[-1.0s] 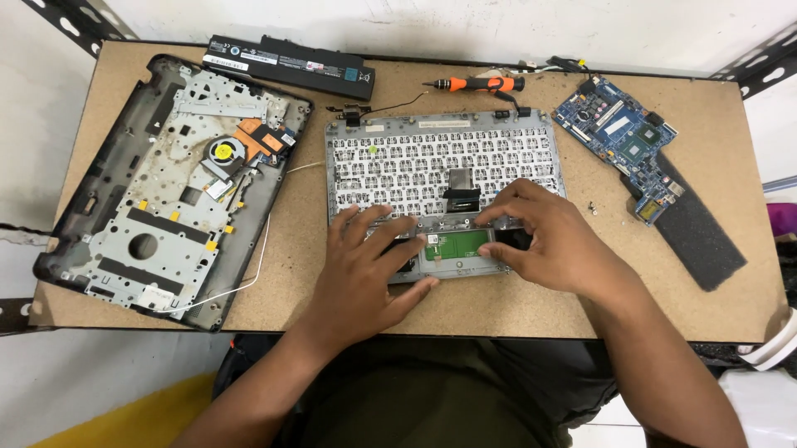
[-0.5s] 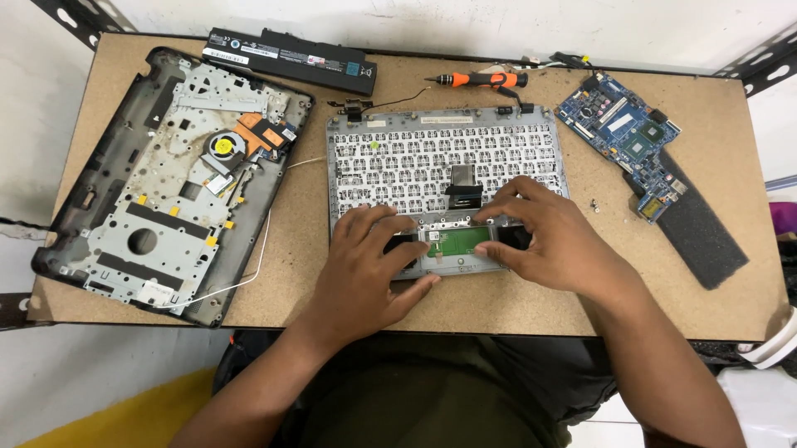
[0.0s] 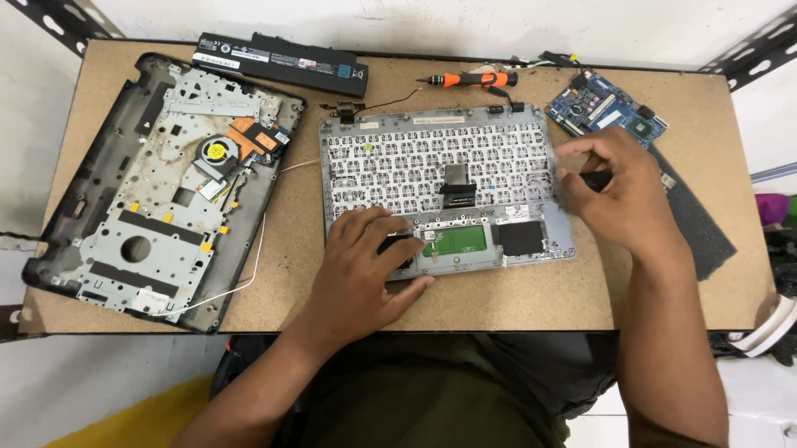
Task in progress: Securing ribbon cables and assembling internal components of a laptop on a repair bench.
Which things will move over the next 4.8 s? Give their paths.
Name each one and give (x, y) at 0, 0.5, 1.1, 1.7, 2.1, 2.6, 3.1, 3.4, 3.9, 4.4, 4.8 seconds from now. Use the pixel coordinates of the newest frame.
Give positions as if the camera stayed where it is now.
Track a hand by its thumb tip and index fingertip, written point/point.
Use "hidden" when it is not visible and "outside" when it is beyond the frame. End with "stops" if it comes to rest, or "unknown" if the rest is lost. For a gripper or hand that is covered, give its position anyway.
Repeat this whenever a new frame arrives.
orange and black screwdriver: (471, 78) (471, 78) (471, 78) (499, 62) (648, 138) (663, 185) (694, 145) (719, 165) (681, 210) (671, 206) (670, 201)
black cloth piece: (596, 180) (581, 184) (582, 218) (582, 218) (582, 218) (627, 214) (660, 173) (649, 177) stops
right hand: (565, 172)/(559, 154) (581, 132)/(581, 130) (505, 85)/(496, 58) (524, 84)/(524, 71) (633, 163)/(645, 162) (628, 213)/(638, 218) (661, 167)/(683, 162) (729, 172)/(724, 187) (689, 216)/(684, 219) (672, 213)/(670, 210) (673, 208)/(673, 208)

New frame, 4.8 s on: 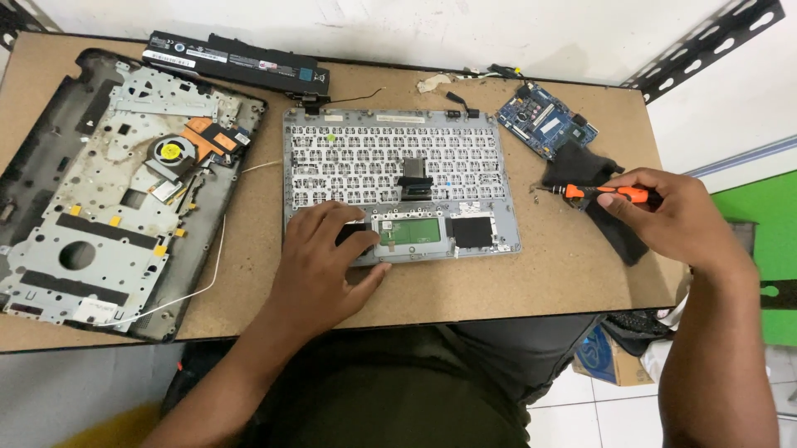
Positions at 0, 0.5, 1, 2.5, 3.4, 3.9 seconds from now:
orange and black screwdriver: (600, 193) (601, 187) (595, 217) (591, 224) (607, 219) (563, 187)
left hand: (386, 265)/(374, 240) (386, 264)/(375, 241) (478, 259)/(474, 232) (513, 191)/(525, 194) (522, 189)/(521, 194) (469, 141)/(472, 134)
right hand: (604, 200)/(604, 201) (607, 189)/(607, 193) (601, 219)/(598, 218) (596, 225)/(594, 227) (611, 220)/(609, 220) (563, 189)/(557, 181)

